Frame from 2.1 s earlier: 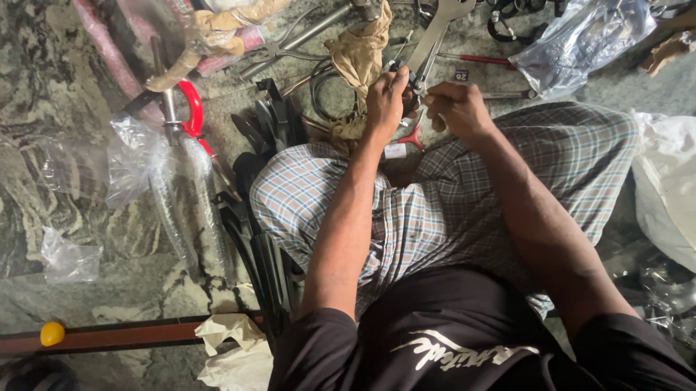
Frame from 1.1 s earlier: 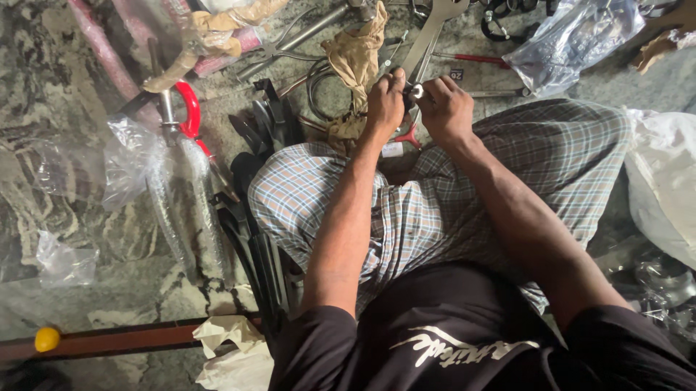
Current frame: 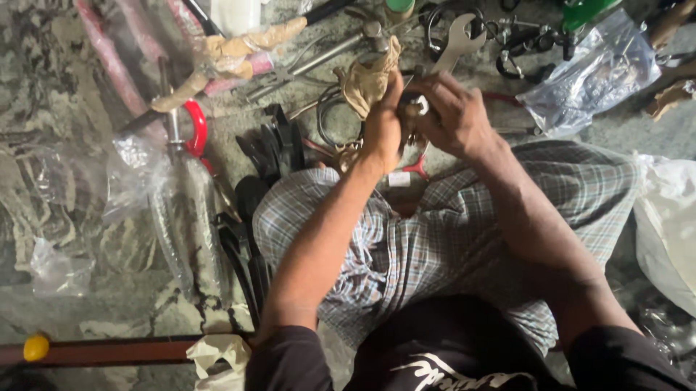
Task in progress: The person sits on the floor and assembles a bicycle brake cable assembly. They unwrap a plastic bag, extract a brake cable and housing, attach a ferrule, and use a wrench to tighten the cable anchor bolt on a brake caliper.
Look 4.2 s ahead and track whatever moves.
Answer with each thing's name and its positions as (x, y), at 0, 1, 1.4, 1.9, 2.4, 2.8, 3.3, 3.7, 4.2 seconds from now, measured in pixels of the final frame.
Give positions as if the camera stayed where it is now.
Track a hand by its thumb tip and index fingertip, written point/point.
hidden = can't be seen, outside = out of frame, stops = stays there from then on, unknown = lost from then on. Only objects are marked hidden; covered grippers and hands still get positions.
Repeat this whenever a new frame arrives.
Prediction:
black brake caliper with long bolt: (413, 106) (401, 90) (404, 95) (398, 92) (395, 97) (397, 98) (395, 100) (392, 95) (390, 87)
small silver wrench: (424, 105) (453, 72) (431, 104) (420, 110) (411, 114) (415, 106) (407, 105) (404, 107) (438, 81)
left hand: (391, 72)/(411, 102) (375, 76)/(410, 95) (378, 81)/(413, 100) (379, 82)/(408, 104) (372, 83)/(392, 93) (369, 83)/(398, 100) (376, 81)/(403, 101) (373, 78)/(394, 87) (367, 66)/(402, 82)
right hand: (405, 111)/(410, 95) (451, 85)/(454, 75) (447, 106)/(441, 100) (432, 92)/(414, 100) (417, 127)/(419, 122) (421, 101)/(426, 104) (413, 102)/(423, 105) (406, 105)/(412, 100) (450, 74)/(455, 76)

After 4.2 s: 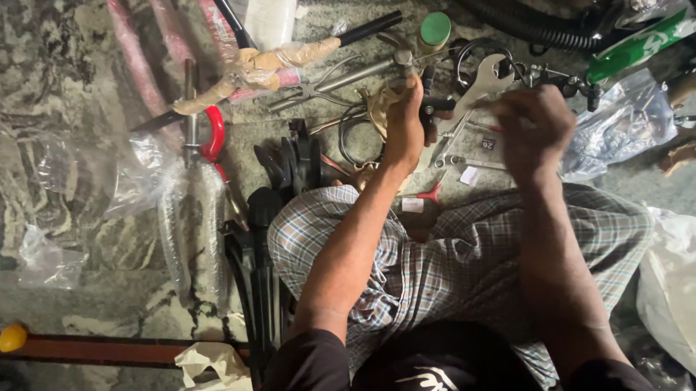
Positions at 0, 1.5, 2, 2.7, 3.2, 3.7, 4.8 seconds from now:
black brake caliper with long bolt: (433, 103) (437, 107) (434, 105) (440, 112) (448, 119) (436, 109) (441, 107)
small silver wrench: (484, 104) (451, 112) (451, 119) (484, 104) hidden hidden hidden
left hand: (415, 81)/(444, 101) (428, 89)/(442, 106) (428, 93)/(431, 103) (428, 117)/(439, 107) (439, 129)/(443, 116) (429, 120)/(435, 102) (422, 108)/(432, 100)
right hand: (497, 99)/(502, 102) (456, 109)/(464, 108) (454, 117)/(459, 120) (491, 120)/(483, 84) (483, 135)/(469, 113) (462, 116)/(455, 101) (489, 97)/(482, 75)

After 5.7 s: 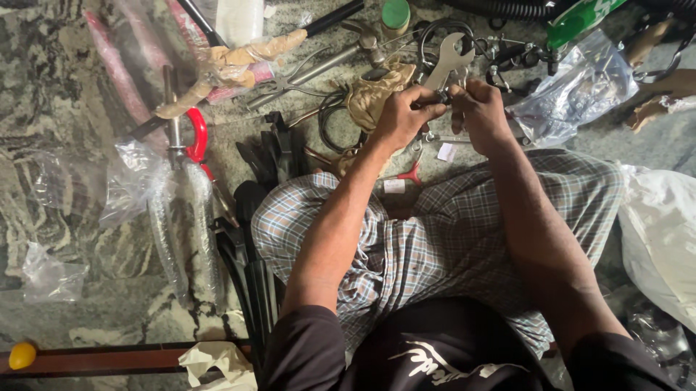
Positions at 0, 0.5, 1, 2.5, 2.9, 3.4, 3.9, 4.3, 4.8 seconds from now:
black brake caliper with long bolt: (437, 99) (439, 109) (437, 109) (427, 100) (433, 114) (426, 106) (428, 103) (426, 102) (425, 109)
small silver wrench: (461, 83) (459, 82) (458, 82) (443, 94) (443, 97) (443, 102) (452, 101) (445, 102) hidden
left hand: (442, 109)/(438, 101) (432, 122)/(445, 118) (444, 123)/(452, 116) (441, 113)/(440, 103) (443, 118)/(434, 119) (445, 118)/(435, 114) (444, 118)/(434, 108) (444, 117)/(433, 106) (432, 112)/(422, 112)
right hand: (452, 88)/(455, 100) (454, 97)/(446, 97) (449, 93)/(448, 101) (449, 106)/(440, 85) (458, 116)/(449, 110) (452, 114)/(444, 95) (453, 110)/(444, 93) (450, 113)/(437, 93) (449, 121)/(449, 118)

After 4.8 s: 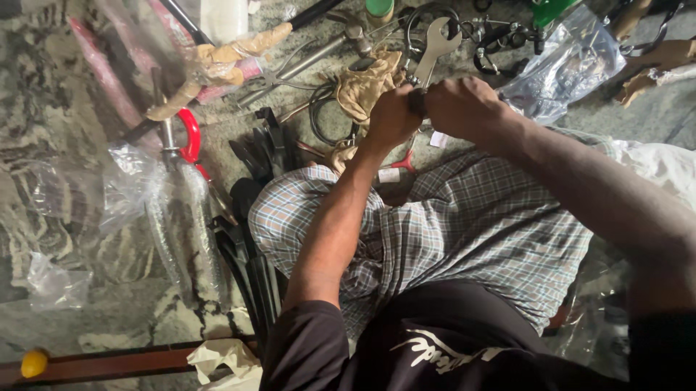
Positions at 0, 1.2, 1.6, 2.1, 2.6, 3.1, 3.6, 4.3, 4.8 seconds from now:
black brake caliper with long bolt: (418, 99) (422, 96) (422, 100) (422, 92) (425, 91) (434, 97) (414, 109) (408, 92) (390, 72)
small silver wrench: hidden (436, 99) (448, 91) (461, 82) (457, 100) (468, 87) (458, 93) (442, 110) (501, 59)
left hand: (425, 101)/(415, 102) (441, 108)/(419, 100) (437, 108)/(420, 99) (435, 92)/(423, 100) (404, 65)/(413, 85) (422, 94)/(433, 98) (427, 91)/(432, 90) (403, 78)/(415, 74) (368, 59)/(379, 59)
right hand: (442, 109)/(442, 106) (453, 109)/(429, 84) (445, 104)/(436, 98) (458, 97)/(454, 93) (467, 72)/(444, 85) (454, 88)/(451, 91) (447, 93)/(442, 93) (445, 85)/(428, 93) (478, 62)/(478, 54)

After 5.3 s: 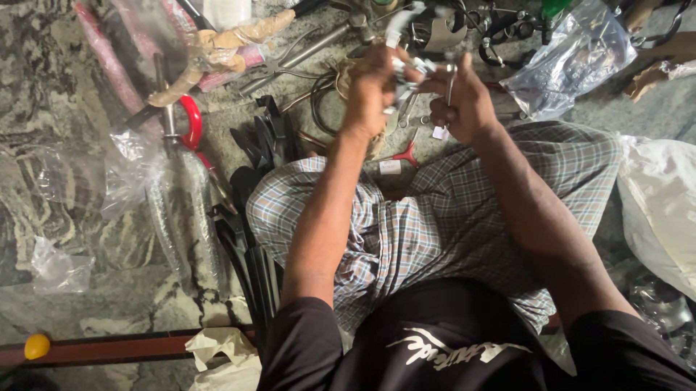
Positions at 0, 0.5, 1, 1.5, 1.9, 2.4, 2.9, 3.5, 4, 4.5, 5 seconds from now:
black brake caliper with long bolt: (405, 60) (452, 67) (484, 52) (513, 43) (513, 43) (513, 43) (513, 43) (513, 43) (521, 44) (448, 114) (423, 87)
small silver wrench: (449, 85) (494, 63) hidden hidden hidden (450, 95) (459, 92) (532, 51) (526, 51) (478, 85) (520, 72)
crumpled brown paper: (350, 85) (350, 85) (379, 83) (427, 144) (417, 151) stops
black brake caliper: hidden hidden hidden (371, 73) (370, 71) (364, 69) (396, 80) (389, 72) (352, 66) stops
left hand: (386, 57)/(402, 68) (403, 71)/(393, 53) (362, 77)/(358, 75) (413, 132)/(420, 125) (357, 87)/(339, 81) (364, 80)/(349, 80) (395, 77)/(394, 72) (389, 69)/(381, 80) (393, 65)/(378, 45) (442, 131)/(442, 104) (405, 70)/(416, 91)
right hand: (468, 58)/(435, 72) (486, 47)/(472, 68) (511, 42)/(501, 60) (570, 24)/(559, 49) (569, 37)/(579, 38) (449, 102)/(450, 86) (472, 70)/(452, 78) (510, 53)/(519, 51) (503, 55)/(508, 54) (461, 95)/(458, 97) (520, 57)/(517, 38)

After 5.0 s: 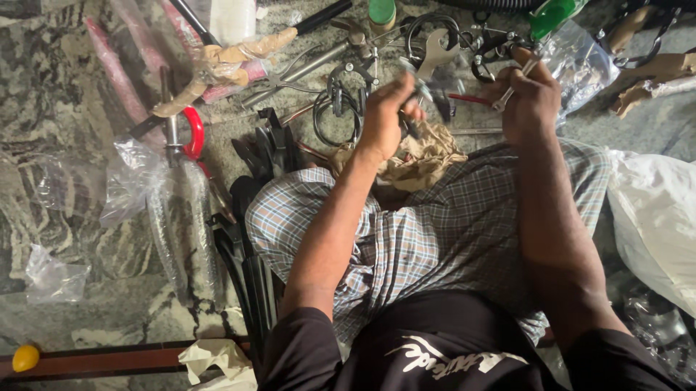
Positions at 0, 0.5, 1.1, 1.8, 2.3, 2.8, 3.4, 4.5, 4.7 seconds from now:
black brake caliper with long bolt: (422, 96) (407, 77) (420, 91) (428, 103) (415, 96) (410, 89) (424, 102) (418, 106) (417, 107)
small silver wrench: (515, 84) (449, 100) (441, 101) hidden hidden hidden hidden hidden hidden
left hand: (405, 81)/(416, 101) (390, 71)/(412, 94) (415, 83)/(416, 116) (428, 96)/(433, 116) (406, 83)/(407, 106) (399, 75)/(408, 93) (424, 88)/(421, 112) (414, 90)/(419, 105) (410, 91)/(414, 106)
right hand: (515, 70)/(512, 52) (450, 102)/(446, 89) (445, 102)/(440, 94) (438, 110)/(443, 104) (420, 110)/(416, 115) (438, 104)/(438, 102) (439, 112)/(436, 103) (432, 110)/(433, 112) (428, 111)/(429, 112)

